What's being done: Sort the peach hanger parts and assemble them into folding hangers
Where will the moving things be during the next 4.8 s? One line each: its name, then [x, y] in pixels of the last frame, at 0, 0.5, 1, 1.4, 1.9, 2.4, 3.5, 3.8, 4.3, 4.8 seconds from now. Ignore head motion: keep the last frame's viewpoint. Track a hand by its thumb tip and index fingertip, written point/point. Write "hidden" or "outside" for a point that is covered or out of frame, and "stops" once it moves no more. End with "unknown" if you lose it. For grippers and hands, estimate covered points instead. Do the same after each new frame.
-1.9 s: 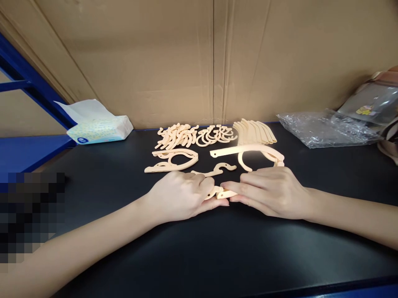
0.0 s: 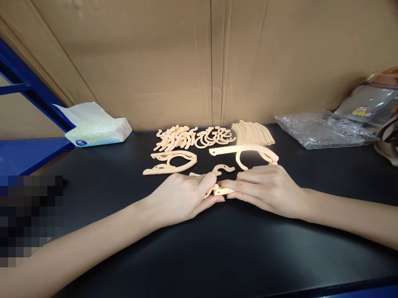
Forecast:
peach folding hanger body with hook: [256, 158] [257, 159] [251, 163] [251, 165] [252, 161] [243, 159] [238, 159] [238, 161] [236, 163] [224, 167]
small peach hanger clip: [210, 191] [216, 196] [217, 195] hidden hidden hidden [211, 154] [216, 158] [210, 158] [203, 159]
left hand: [224, 195]/[212, 188] [223, 203]/[207, 201] [222, 199]/[205, 198] [220, 199]/[204, 198] [218, 193]/[207, 194] [207, 181]/[198, 184] [203, 180]/[206, 181] [207, 183]/[210, 174] [204, 186]/[218, 184] [203, 162]/[200, 146]
right hand: [233, 193]/[222, 186] [233, 195]/[221, 190] [233, 199]/[223, 191] [231, 199]/[222, 192] [228, 195]/[224, 190] [251, 142]/[240, 146] [242, 145]/[235, 136] [240, 147]/[237, 141] [238, 153]/[234, 148] [233, 176]/[230, 170]

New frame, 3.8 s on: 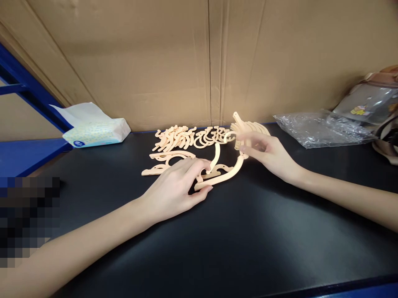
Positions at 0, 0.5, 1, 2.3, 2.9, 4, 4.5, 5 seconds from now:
peach folding hanger body with hook: [236, 161] [235, 163] [223, 167] [203, 179] [207, 187] [212, 180] [216, 178] [217, 175]
small peach hanger clip: [215, 158] [208, 159] [202, 159] [203, 157] [213, 171] [218, 169] [219, 166] [220, 165]
small peach hanger clip: [218, 169] [218, 169] [218, 169] [232, 163] [235, 173] [244, 165] [237, 153] [243, 168]
left hand: [205, 183]/[209, 174] [203, 187]/[217, 184] [202, 163]/[199, 147] [196, 168]/[198, 159] [203, 176]/[212, 171] [214, 196]/[225, 189] [215, 192]/[219, 191] [215, 190]/[222, 185]
right hand: [238, 147]/[235, 141] [237, 153]/[233, 148] [232, 176]/[229, 171] [237, 164]/[230, 167] [238, 167]/[226, 170] [235, 167]/[243, 163] [237, 156]/[242, 161] [243, 173]/[239, 181]

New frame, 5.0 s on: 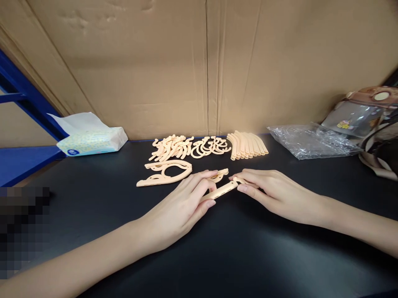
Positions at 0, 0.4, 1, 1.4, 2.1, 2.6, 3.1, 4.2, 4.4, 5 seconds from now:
peach folding hanger body with hook: [215, 187] [217, 189] [219, 193] [221, 195] [210, 212] [210, 215] [217, 201] [222, 201] [222, 200] [222, 193]
small peach hanger clip: [218, 177] [221, 180] [222, 184] [223, 186] [211, 178] [206, 176] hidden hidden hidden hidden
small peach hanger clip: [239, 180] [244, 185] [244, 193] [248, 198] [234, 204] [231, 215] [236, 200] [205, 204] [205, 203] [203, 199]
left hand: [212, 202]/[219, 197] [215, 206]/[221, 200] [215, 208]/[220, 206] [215, 211]/[222, 207] [210, 199]/[223, 189] [214, 202]/[216, 188] [217, 212]/[222, 179] [221, 224]/[216, 174] [220, 220]/[219, 178] [218, 216]/[216, 175]
right hand: [239, 186]/[237, 193] [239, 191]/[249, 202] [241, 196]/[250, 200] [242, 199]/[254, 200] [248, 221]/[245, 228] [245, 248]/[245, 231] [252, 205]/[243, 207] [248, 210]/[225, 185] [240, 196]/[237, 187] [242, 195]/[253, 204]

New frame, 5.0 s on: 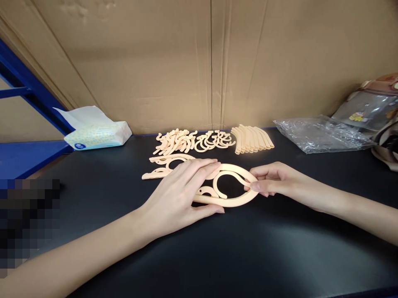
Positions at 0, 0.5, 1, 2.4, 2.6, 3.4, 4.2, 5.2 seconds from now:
peach folding hanger body with hook: [226, 185] [179, 151] [174, 161] [170, 162] stops
pair of long peach hanger arms: hidden hidden hidden hidden hidden hidden [265, 137] [276, 131]
left hand: [222, 208]/[220, 168] [181, 169]/[178, 142] [172, 172]/[174, 155] [147, 171]/[158, 147] [148, 173]/[157, 149] [144, 171]/[157, 148] [221, 215]/[230, 191] [220, 214]/[231, 191]
right hand: [246, 187]/[258, 197] [245, 173]/[238, 177] [244, 179]/[239, 185] [243, 182]/[239, 188] [243, 182]/[240, 188] [244, 182]/[240, 189] [264, 131]/[267, 125] [267, 129]/[274, 120]

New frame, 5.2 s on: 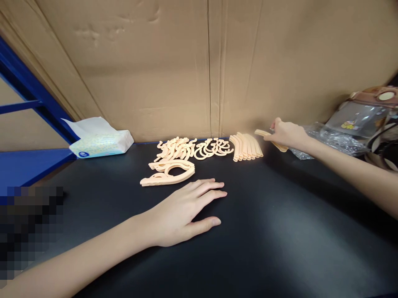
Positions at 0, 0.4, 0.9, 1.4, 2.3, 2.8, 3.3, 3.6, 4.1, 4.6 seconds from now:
pair of long peach hanger arms: [272, 139] [232, 166] [223, 202] [224, 203] [234, 204] stops
pair of small peach hanger clips: hidden hidden hidden hidden hidden [166, 146] [163, 136] [205, 157] [227, 171] [230, 159]
left hand: [219, 221]/[230, 198] [212, 198]/[215, 172] [213, 209]/[210, 205] [213, 210]/[210, 205] [176, 144]/[164, 148] [173, 147]/[166, 145] [166, 128]/[162, 125] [214, 148]/[213, 138] [239, 155]/[227, 150] [226, 168]/[222, 179]
right hand: [264, 137]/[271, 128] [245, 169]/[236, 154] [236, 204]/[226, 196] [233, 208]/[227, 205] [248, 191]/[243, 186] [249, 191]/[243, 185] [248, 187]/[242, 181] [234, 148]/[225, 138] [236, 152]/[237, 157] [239, 156]/[236, 146]

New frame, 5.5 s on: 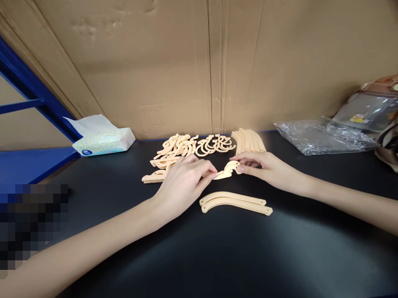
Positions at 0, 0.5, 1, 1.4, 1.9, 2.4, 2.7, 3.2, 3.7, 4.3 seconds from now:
peach hanger hook: hidden hidden hidden hidden hidden [223, 143] [223, 141] [224, 138] [232, 177] [238, 157]
left hand: [215, 176]/[214, 178] [213, 175]/[213, 177] [211, 177]/[211, 181] [212, 179]/[212, 181] [217, 158]/[217, 157] [222, 149]/[217, 152] [216, 151]/[212, 152] [216, 135]/[210, 144] [213, 181]/[211, 184] [218, 213]/[209, 205]
right hand: [237, 169]/[231, 165] [235, 171]/[231, 171] [237, 172]/[228, 168] [236, 171]/[232, 164] [240, 166]/[236, 162] [240, 170]/[235, 164] [239, 170]/[234, 164] [242, 162]/[235, 146] [234, 179]/[237, 188] [241, 163]/[242, 168]

